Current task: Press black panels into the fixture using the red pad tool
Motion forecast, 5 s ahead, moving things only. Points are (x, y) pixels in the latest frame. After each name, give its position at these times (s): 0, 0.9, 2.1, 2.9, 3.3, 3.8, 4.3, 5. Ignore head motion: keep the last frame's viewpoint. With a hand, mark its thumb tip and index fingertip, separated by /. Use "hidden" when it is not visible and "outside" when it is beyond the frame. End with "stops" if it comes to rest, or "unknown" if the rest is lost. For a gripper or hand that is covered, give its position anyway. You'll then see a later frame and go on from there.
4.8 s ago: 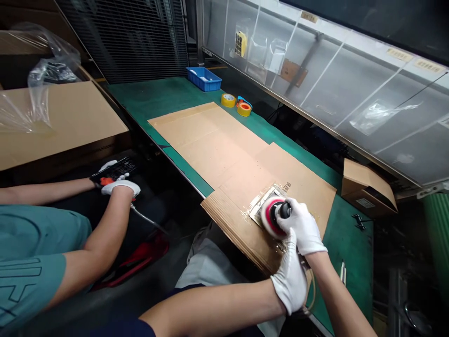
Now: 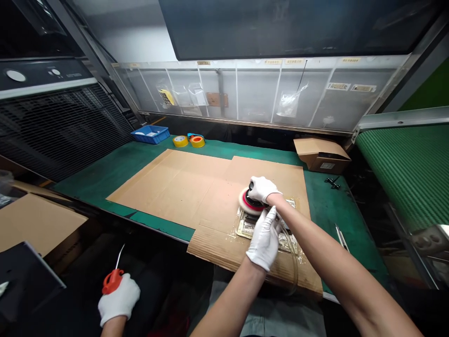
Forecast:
red pad pneumatic polisher: (253, 199) (270, 201) (270, 202) (264, 202) (279, 202) (281, 213) (265, 220) (256, 225)
right hand: (253, 194)/(254, 187) (268, 195)/(268, 187) (268, 197)/(268, 193) (261, 196)/(261, 188) (277, 200)/(278, 196) (281, 205)/(283, 200) (267, 210)/(268, 205) (258, 215)/(256, 207)

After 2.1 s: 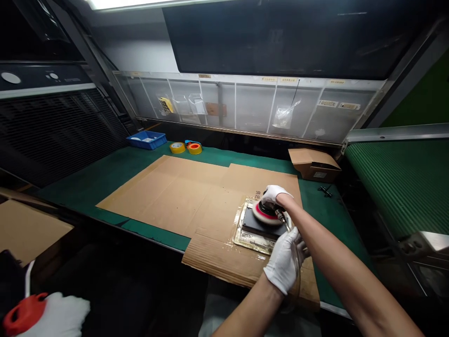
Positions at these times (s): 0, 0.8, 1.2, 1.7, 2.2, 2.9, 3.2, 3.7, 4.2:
red pad pneumatic polisher: (267, 211) (262, 210) (276, 211) (278, 221) (262, 229) (254, 234) (266, 236) (270, 220) (281, 217)
left hand: (299, 225)/(307, 227) (288, 224)/(299, 222) (311, 244)/(311, 236) (303, 243)/(311, 236) (285, 239)/(295, 230) (278, 242)/(283, 228) (289, 245)/(294, 233) (295, 246)/(299, 234) (301, 246)/(303, 233)
right hand: (265, 205)/(265, 201) (258, 204)/(258, 196) (273, 208)/(274, 204) (277, 213)/(279, 209) (264, 219)/(265, 214) (255, 224)/(253, 215) (269, 229)/(266, 218) (272, 223)/(269, 211) (278, 219)/(276, 208)

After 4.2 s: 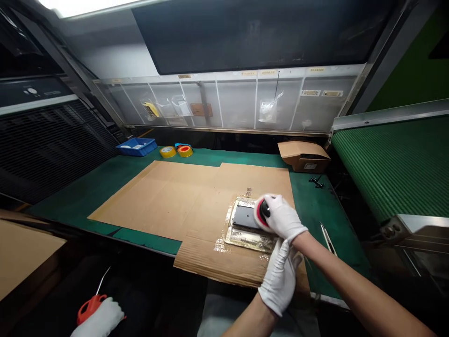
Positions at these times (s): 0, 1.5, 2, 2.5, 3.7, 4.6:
red pad pneumatic polisher: (266, 213) (294, 207) stops
black plastic panel: (250, 218) (236, 221) (164, 206) (173, 271) stops
silver utility knife: (328, 240) (328, 240) (328, 240) (328, 240) (329, 324) outside
left hand: (284, 240)/(289, 226) (230, 216)/(239, 207) (163, 202)/(173, 197) (198, 225)/(198, 216) (238, 313)/(241, 319) (242, 327)/(241, 336)
right hand: (266, 214)/(264, 204) (245, 203)/(246, 194) unknown

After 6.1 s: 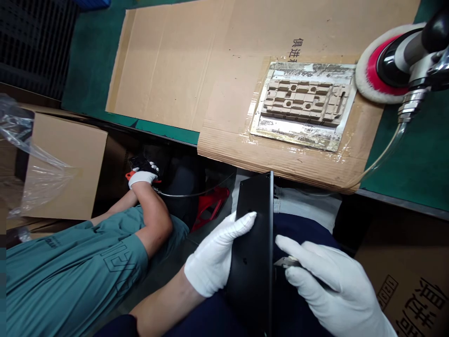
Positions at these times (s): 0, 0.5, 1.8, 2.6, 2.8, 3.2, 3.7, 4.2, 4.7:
red pad pneumatic polisher: (398, 62) (398, 62) (398, 62) (411, 52) (389, 53) (324, 95) (280, 82) (276, 91) (270, 94)
black plastic panel: (253, 251) (253, 251) (249, 121) (323, 82) (322, 95) (287, 113) stops
silver utility knife: (300, 268) (298, 262) outside (439, 145) stops
left hand: (257, 217)/(254, 224) (259, 219)/(256, 222) (240, 117)/(235, 99) (315, 97)/(323, 78) (295, 93)/(295, 67) (242, 100)/(232, 86) (234, 100)/(228, 87) (225, 87)/(221, 75) (219, 78)/(214, 67)
right hand: (292, 270)/(277, 242) (289, 262)/(277, 238) (427, 146)/(441, 132) (412, 72)/outside (398, 29)/(437, 5) (322, 81)/(332, 48) (271, 56)/(280, 41) (271, 68)/(275, 54) (260, 74)/(263, 59)

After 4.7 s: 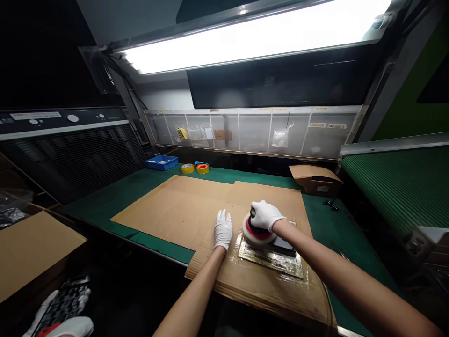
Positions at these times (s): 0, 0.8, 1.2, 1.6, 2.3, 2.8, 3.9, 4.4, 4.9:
red pad pneumatic polisher: (259, 228) (255, 238) (259, 233) (270, 234) (260, 238) (263, 229) (261, 239) (277, 231) (283, 239)
right hand: (253, 218)/(253, 212) (253, 226)/(253, 222) (256, 225)/(256, 222) (266, 223)/(266, 221) (258, 226)/(258, 223) (259, 222)/(260, 220) (258, 228)/(258, 223) (275, 225)/(276, 222) (280, 228)/(280, 223)

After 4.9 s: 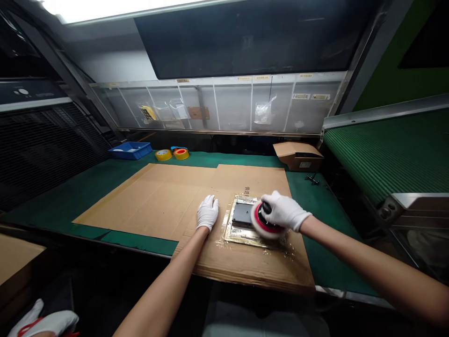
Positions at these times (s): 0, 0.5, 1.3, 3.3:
red pad pneumatic polisher: (267, 218) (244, 208) (249, 202) (242, 201)
right hand: (264, 209)/(264, 204) (240, 200)/(240, 194) (242, 198)/(243, 193) (240, 198)/(239, 189)

